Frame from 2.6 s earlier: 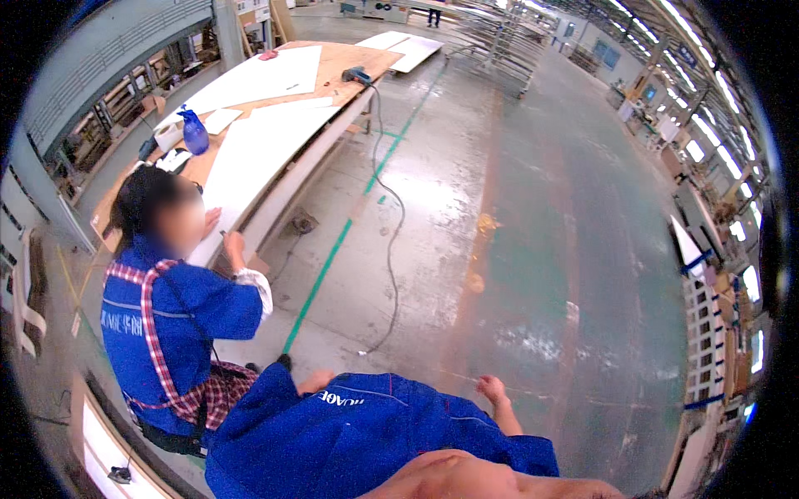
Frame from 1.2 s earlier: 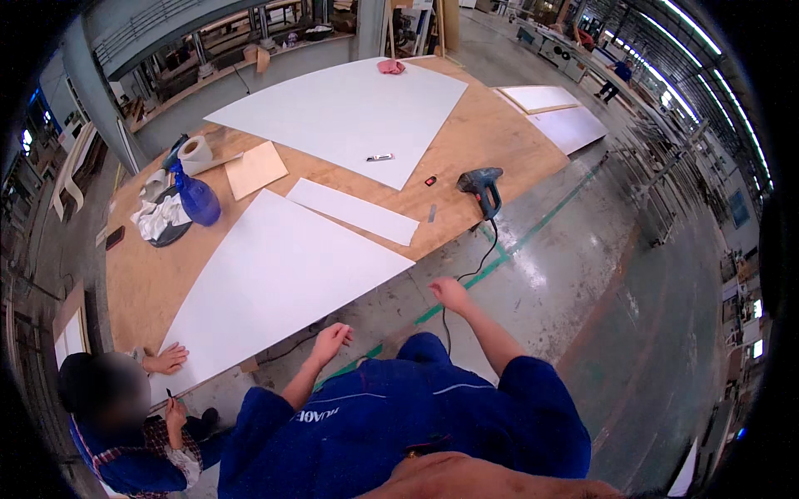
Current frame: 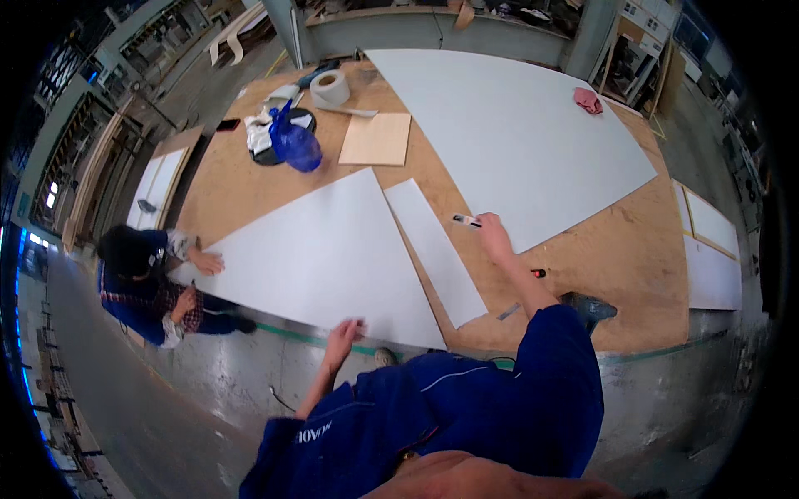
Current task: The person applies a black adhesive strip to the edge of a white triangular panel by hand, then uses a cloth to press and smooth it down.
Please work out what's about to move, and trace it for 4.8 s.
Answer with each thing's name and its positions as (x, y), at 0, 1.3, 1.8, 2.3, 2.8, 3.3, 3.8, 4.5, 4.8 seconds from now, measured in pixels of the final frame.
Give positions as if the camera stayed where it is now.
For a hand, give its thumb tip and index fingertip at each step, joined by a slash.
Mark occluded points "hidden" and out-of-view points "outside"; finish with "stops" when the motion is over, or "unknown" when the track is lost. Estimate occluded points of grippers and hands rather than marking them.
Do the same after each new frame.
black utility knife blade: hidden (347, 315) (348, 314) (339, 312) (342, 303) (337, 289) (342, 303) (395, 300) (386, 299)
clear blade case with white label: (468, 221) (362, 317) (371, 318) (377, 315) (380, 312) (392, 307) (491, 303) (519, 294) (519, 294)
left hand: (354, 321)/(362, 322) (331, 319)/(323, 302) (328, 317)/(327, 307) (315, 311)/(315, 308) (318, 299)/(318, 299) (308, 292)/(310, 289) (313, 296)/(317, 296) (361, 298)/(362, 295) (362, 298)/(364, 296)
right hand: (483, 230)/(480, 221) (390, 320)/(379, 304) (394, 323)/(386, 306) (392, 320)/(389, 303) (390, 320)/(389, 303) (394, 316)/(397, 301) (488, 314)/(497, 309) (536, 285)/(544, 271) (535, 282)/(542, 271)

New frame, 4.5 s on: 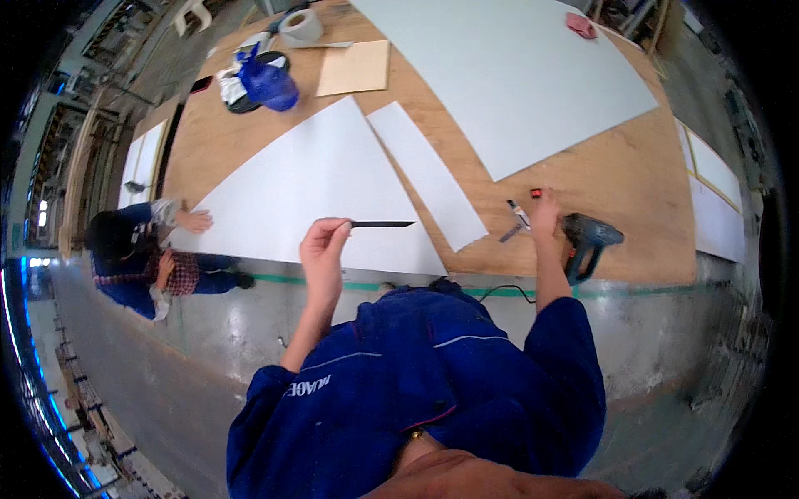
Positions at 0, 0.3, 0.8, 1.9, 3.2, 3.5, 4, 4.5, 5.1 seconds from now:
black utility knife blade: (380, 223) (374, 226) (384, 233) (380, 231) (380, 231) (380, 231) (380, 229) (378, 232) (330, 373)
clear blade case with white label: (519, 213) (519, 213) (519, 213) (456, 224) (403, 254) (416, 252) (403, 235) (399, 235) (435, 227)
small red and black case cap: (536, 193) (532, 190) (483, 212) (365, 259) (379, 258) (393, 253) (385, 234) (381, 232) (417, 222)
left hand: (343, 226)/(344, 223) (347, 228)/(350, 227) (363, 228)/(356, 224) (381, 265)/(373, 252) (391, 266)/(389, 241) (383, 250)/(380, 234) (370, 234)/(370, 223) (371, 236)/(370, 225) (334, 386)/(326, 390)
right hand: (536, 204)/(543, 189) (535, 202)/(541, 190) (479, 223)/(485, 213) (465, 233)/(465, 219) (413, 259)/(406, 246) (418, 258)/(415, 247) (407, 239)/(407, 230) (404, 240)/(404, 227) (427, 232)/(428, 230)

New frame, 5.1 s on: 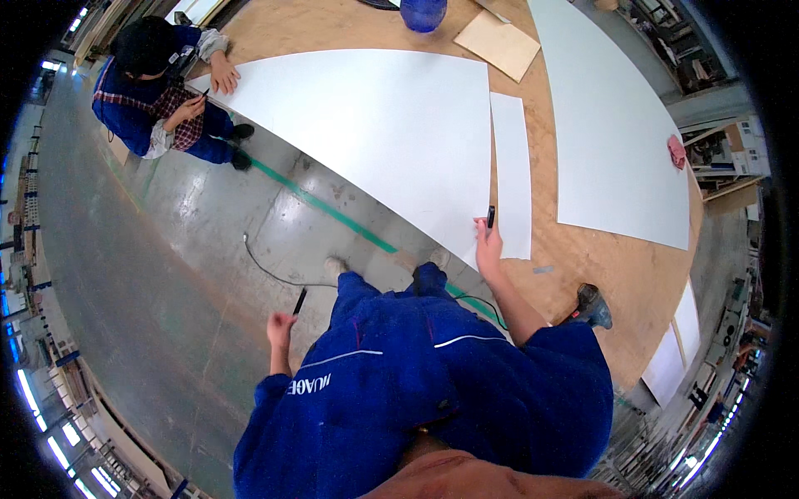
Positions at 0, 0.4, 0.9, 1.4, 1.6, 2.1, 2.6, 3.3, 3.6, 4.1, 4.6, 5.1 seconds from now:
black utility knife blade: (300, 303) hidden hidden hidden hidden (172, 293) (130, 293) (100, 129) (134, 53) outside outside outside
clear blade case with white label: (489, 223) (461, 202) (447, 206) (316, 211) (260, 220) (209, 209) (114, 186) (152, 74) (183, 58) (233, 11) outside outside
small red and black case cap: (491, 212) (462, 191) (441, 197) (311, 210) (254, 219) (204, 206) (110, 185) (154, 67) (187, 53) (238, 7) outside outside
left hand: (296, 318)/(286, 318) (247, 362)/(251, 365) (250, 356)/(251, 357) (274, 377)/(271, 378) (270, 384)/(267, 385) (180, 305)/(177, 309) (135, 298)/(135, 303) (96, 132)/(96, 135) (128, 61)/(126, 59) (150, 63)/(149, 63) outside outside
right hand: (481, 223)/(479, 221) (441, 211)/(448, 201) (444, 213)/(450, 191) (303, 218)/(285, 205) (238, 230)/(236, 227) (176, 222)/(183, 225) (106, 189)/(110, 192) (134, 73)/(134, 81) (165, 51)/(164, 57) (212, 2)/(213, 6) outside outside

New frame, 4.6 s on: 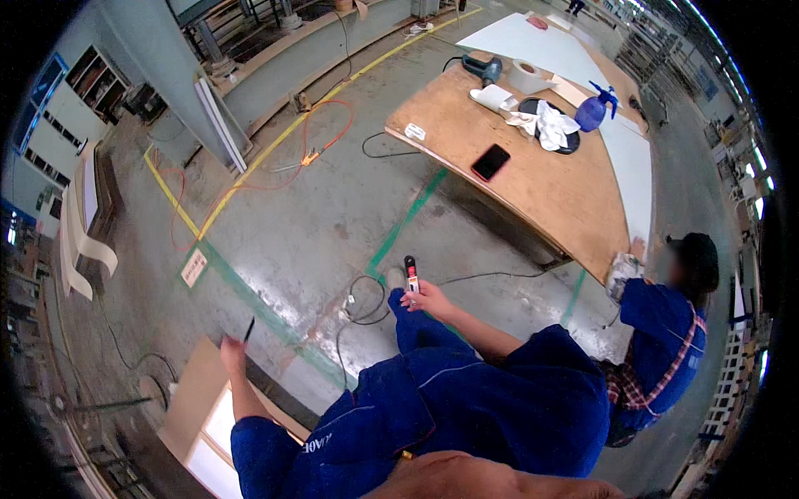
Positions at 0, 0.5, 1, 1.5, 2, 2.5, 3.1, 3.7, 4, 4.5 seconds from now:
black utility knife blade: (248, 331) (282, 314) (232, 198) (229, 188) (227, 180) (225, 173) (308, 97) (387, 81) (441, 79) (422, 107)
clear blade case with white label: (413, 284) (353, 164) (323, 124) (286, 104) (261, 85) hidden hidden hidden hidden hidden
small red and black case cap: (409, 266) (347, 151) (321, 116) (286, 97) (267, 81) hidden hidden hidden hidden hidden
left hand: (252, 342)/(245, 340) (277, 320)/(273, 328) (229, 206)/(222, 212) (240, 230)/(235, 236) (228, 200)/(223, 206) (217, 178)/(214, 179) (296, 101)/(293, 98) (375, 85)/(371, 84) (429, 86)/(421, 84) (413, 117)/(402, 116)
right hand: (414, 293)/(412, 291) (347, 159)/(347, 162) (313, 117)/(315, 120) (277, 95)/(278, 98) (268, 123)/(269, 124) (341, 119)/(343, 126) (374, 154)/(372, 158) (495, 169)/(492, 170) (534, 184)/(533, 184) (543, 163)/(542, 165)

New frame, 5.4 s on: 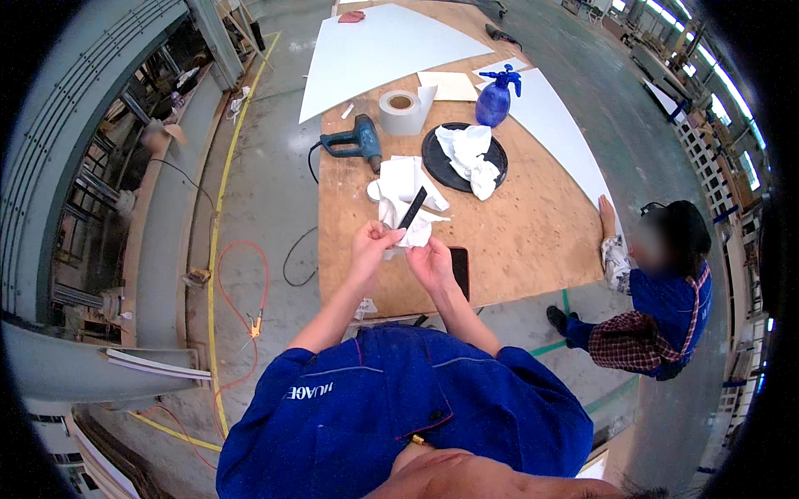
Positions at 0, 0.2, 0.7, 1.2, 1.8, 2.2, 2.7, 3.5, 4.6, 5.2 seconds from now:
black utility knife blade: (412, 210) (413, 213) (420, 227) (420, 227) (418, 229) (380, 249) (400, 218) (419, 235) (405, 242) (419, 218)
crumpled white cloth: (407, 218) (405, 221) (406, 247) (405, 243) (404, 254) (457, 213) (396, 245) (402, 258) (391, 260) (389, 241)
left hand: (400, 231)/(383, 234) (401, 235)/(383, 237) (399, 248)/(384, 246) (399, 251)/(392, 252) (399, 252)/(396, 259) (368, 271)/(366, 278) (386, 245)/(386, 251) (399, 264)/(395, 269) (389, 267)/(385, 274) (379, 256)/(380, 262)
right hand: (425, 229)/(417, 218) (413, 236)/(412, 220) (410, 246)/(407, 237) (410, 243)/(408, 237) (411, 240)/(405, 237) (467, 212)/(463, 207) (410, 237)/(403, 236) (406, 248)/(402, 244) (407, 244)/(401, 246) (404, 234)/(399, 229)

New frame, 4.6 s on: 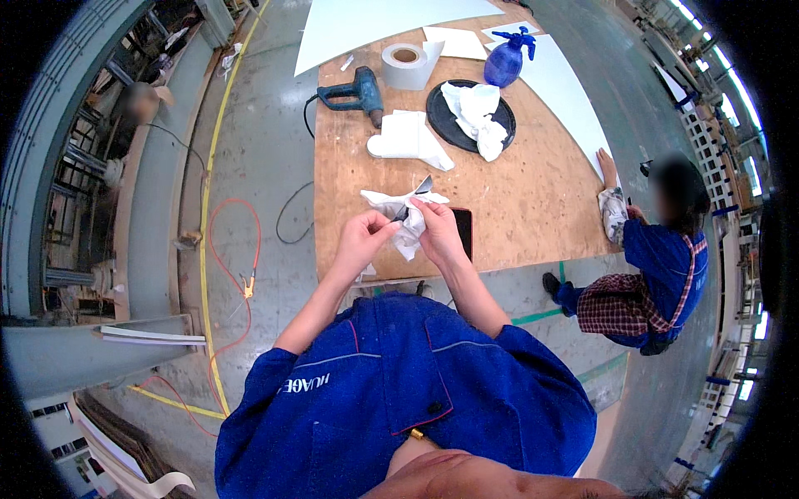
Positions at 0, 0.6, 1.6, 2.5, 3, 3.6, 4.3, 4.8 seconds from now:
black utility knife blade: (413, 198) (428, 174) (381, 189) (416, 192) (408, 198) (400, 197) (442, 233) (536, 271)
crumpled white cloth: (406, 218) (402, 198) (356, 184) (362, 193) (382, 198) (381, 202) (407, 196) (468, 132)
left hand: (396, 224)/(391, 231) (385, 213)/(386, 219) (350, 194)/(354, 184) (344, 193)/(350, 185) (364, 207)/(371, 186) (360, 207)/(372, 193) (383, 196)/(390, 189) (448, 123)/(453, 124)
right hand: (415, 201)/(408, 202) (412, 190)/(407, 185) (404, 209)/(402, 201) (433, 197)/(430, 200) (423, 199)/(421, 200) (419, 214)/(412, 207) (457, 246)/(456, 237) (539, 274)/(539, 274)

